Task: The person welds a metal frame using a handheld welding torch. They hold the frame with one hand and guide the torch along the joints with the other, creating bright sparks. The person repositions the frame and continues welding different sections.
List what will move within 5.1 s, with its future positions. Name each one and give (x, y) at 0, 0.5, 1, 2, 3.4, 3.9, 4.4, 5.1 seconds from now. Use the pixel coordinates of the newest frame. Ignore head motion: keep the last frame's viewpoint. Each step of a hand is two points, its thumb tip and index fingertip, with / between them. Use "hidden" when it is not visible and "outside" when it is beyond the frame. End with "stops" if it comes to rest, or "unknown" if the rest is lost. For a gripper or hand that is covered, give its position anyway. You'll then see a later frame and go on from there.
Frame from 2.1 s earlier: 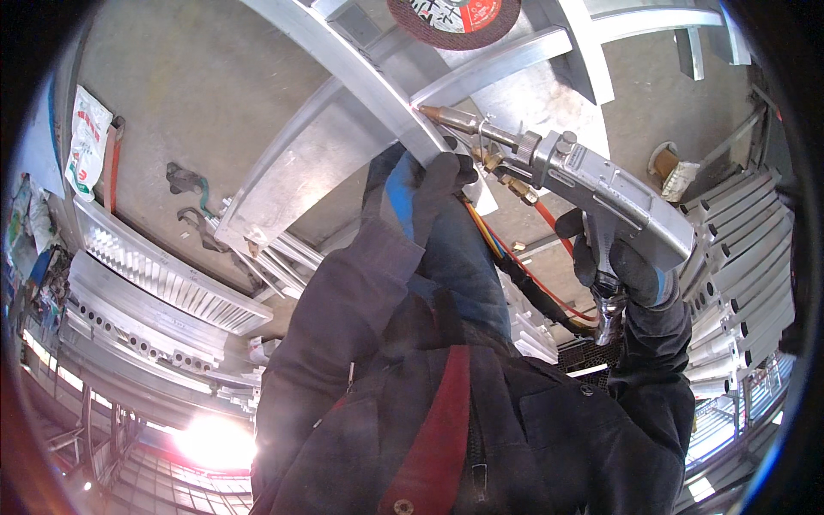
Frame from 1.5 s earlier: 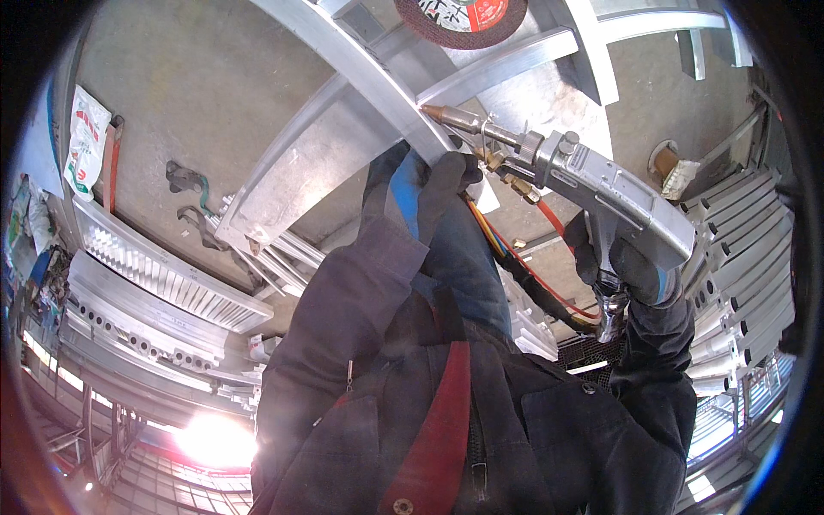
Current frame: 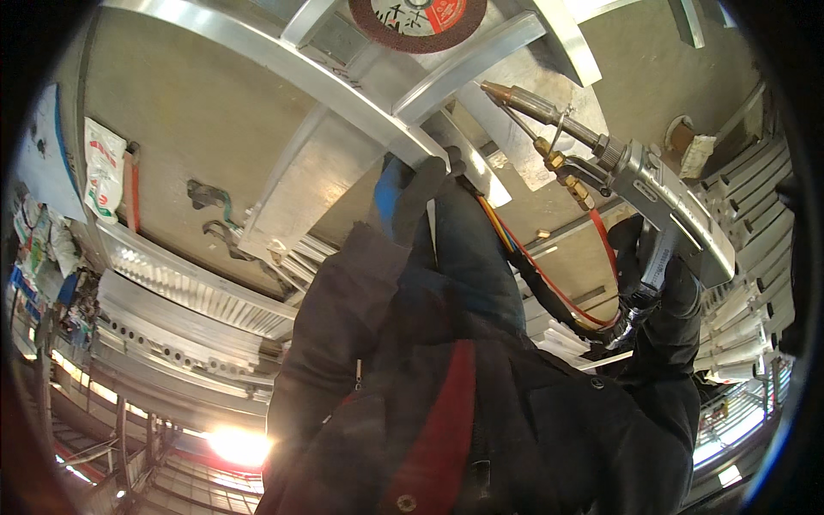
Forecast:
silver handheld welding torch: (644, 187) (614, 251) (630, 240) (562, 435) (190, 384) (132, 422) (55, 400) hidden
left hand: (433, 160)/(434, 142) (361, 104)/(341, 90) (541, 41)/outside (353, 309)/(345, 273) (242, 344)/(227, 332) (183, 367)/(176, 354) (125, 373)/(119, 358) unknown
right hand: (683, 266)/(632, 210) (621, 295)/(597, 251) (646, 276)/(617, 254) (538, 455)/(538, 427) (207, 394)/(198, 379) (152, 431)/(139, 414) (71, 416)/(62, 388) unknown

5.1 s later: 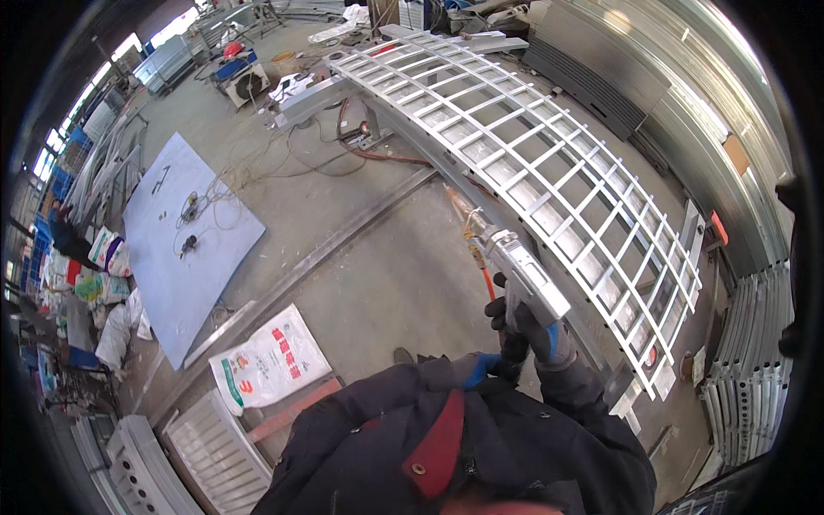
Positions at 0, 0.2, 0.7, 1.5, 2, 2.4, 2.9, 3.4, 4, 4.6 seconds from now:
silver handheld welding torch: (515, 260) (511, 204) (430, 82) (404, 35) (400, 31) (393, 25) (389, 27) (450, 30) (475, 34) (461, 21)
left hand: (505, 387)/(514, 375) (500, 346)/(511, 337) (458, 190)/(466, 190) (414, 90)/(422, 96) (406, 71)/(415, 77) (389, 58)/(398, 65) (384, 59)/(393, 66) (373, 64)/(373, 64) (354, 79)/(351, 76) (361, 68)/(360, 64)
right hand: (520, 306)/(504, 281) (511, 240)/(499, 224) (430, 87)/(424, 99) (402, 40)/(399, 45) (396, 34)/(396, 37) (387, 26)/(389, 31) (383, 26)/(384, 33) (444, 28)/(445, 38) (472, 24)/(475, 34) (455, 23)/(456, 32)

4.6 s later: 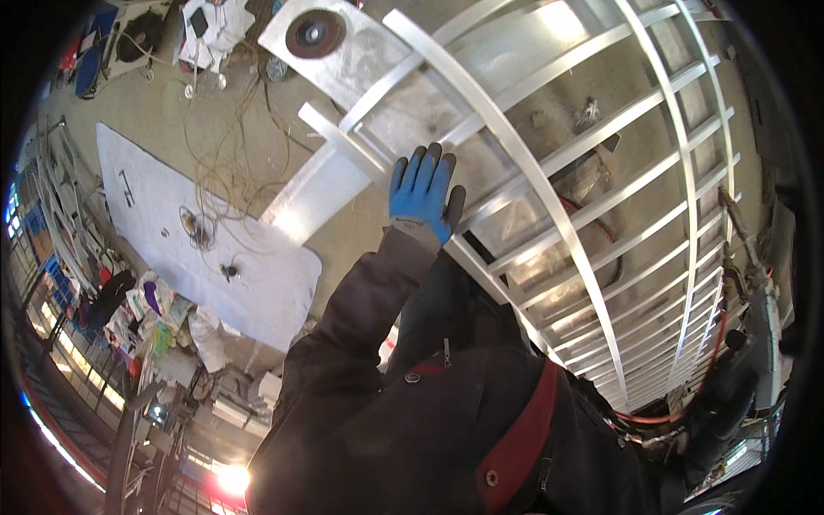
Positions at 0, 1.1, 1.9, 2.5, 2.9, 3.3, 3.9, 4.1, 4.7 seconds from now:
silver handheld welding torch: (765, 315) (554, 45) (552, 45) (554, 46) (563, 54) (575, 56) (562, 64) (562, 62) (557, 55)
left hand: (460, 190)/(454, 155) (486, 141)/(480, 111) (489, 138)/(485, 109) (489, 135)/(484, 107) (490, 140)/(484, 110) (486, 141)/(480, 113) (482, 147)/(472, 118) stops
right hand: (737, 355)/(725, 340) (577, 75)/(558, 89) (575, 71)/(560, 92) (579, 71)/(556, 89) (580, 80)/(559, 96) (599, 78)/(578, 96) (598, 90)/(567, 92) (598, 89)/(569, 92) (586, 75)/(558, 84)

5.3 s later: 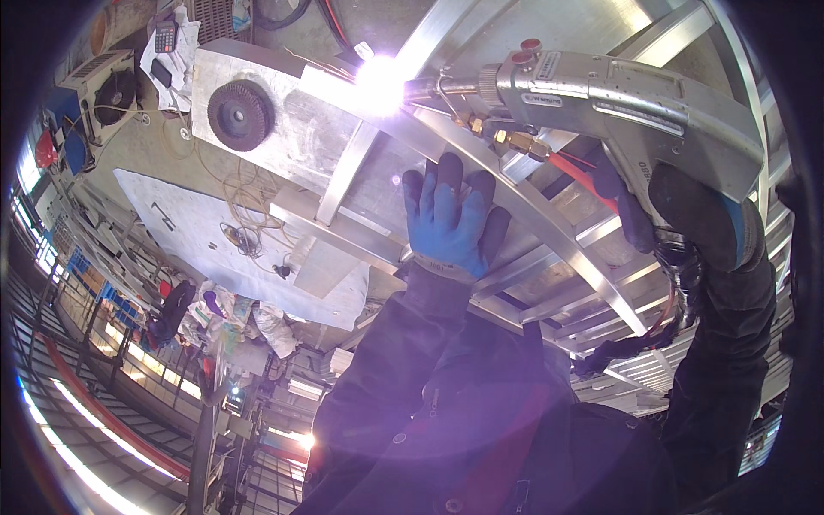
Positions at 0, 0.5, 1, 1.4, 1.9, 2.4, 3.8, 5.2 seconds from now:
silver handheld welding torch: (605, 103) (626, 119) (701, 218) (686, 238) (705, 306) (681, 297) (680, 302) (677, 417)
left hand: (499, 210)/(481, 174) (498, 210)/(480, 177) (492, 208)/(475, 172) (477, 201)/(464, 169) (546, 267)/(549, 242) (555, 263)/(562, 241) (544, 258)/(548, 236) (535, 245)/(540, 215)
right hand: (651, 170)/(599, 140) (676, 194)/(629, 153) (706, 273)/(687, 235) (698, 306)/(680, 255) (701, 360)/(696, 313) (675, 341)/(666, 307) (679, 334)/(664, 299) (665, 452)/(653, 416)

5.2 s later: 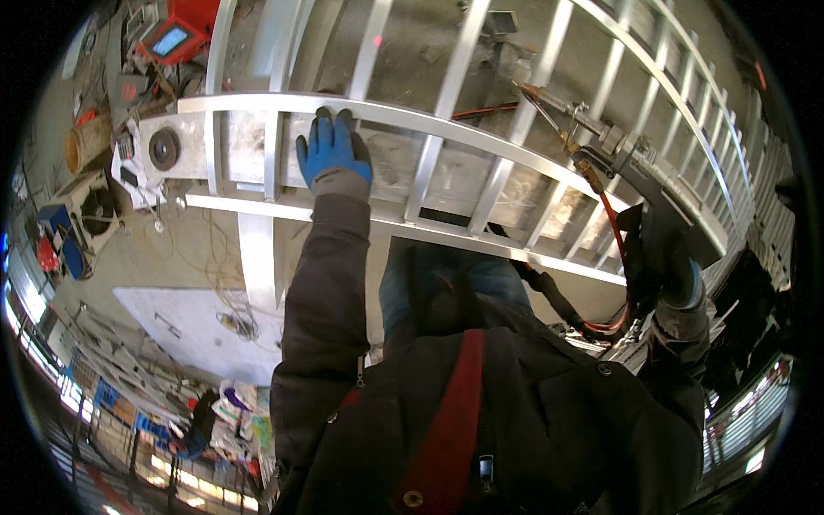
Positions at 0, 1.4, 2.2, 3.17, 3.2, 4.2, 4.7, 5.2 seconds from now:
silver handheld welding torch: (648, 183) (669, 312) (746, 260) (615, 136) (614, 135) (604, 131) stops
left hand: (354, 136)/(342, 112) (521, 213)/(508, 192) (505, 169)/(484, 147) (518, 179)/(500, 157) stops
right hand: (679, 236)/(625, 218) (666, 340)/(653, 321) (747, 291)/(732, 274) (638, 160)/(626, 168) (638, 160)/(625, 166) (633, 160)/(627, 168) (631, 155)/(635, 173) (633, 156)/(639, 175)

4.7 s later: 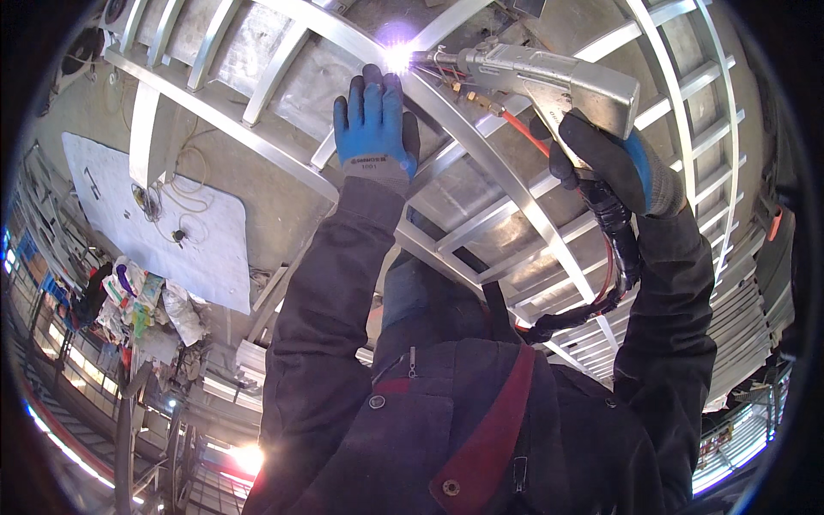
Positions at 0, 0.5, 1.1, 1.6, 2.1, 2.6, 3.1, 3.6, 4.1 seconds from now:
silver handheld welding torch: (547, 80) (556, 85) (632, 174) (648, 269) (623, 244) (620, 235) stops
left hand: (408, 117)/(390, 78) (409, 116)/(390, 80) (403, 118)/(385, 79) (503, 216)/(505, 186) (507, 216)/(511, 188) stops
right hand: (574, 129)/(572, 165) (578, 138)/(579, 175) (650, 223)/(623, 204) (647, 303)/(636, 285) (627, 278)/(613, 273) (626, 271)/(608, 251) (621, 266)/(606, 255) stops

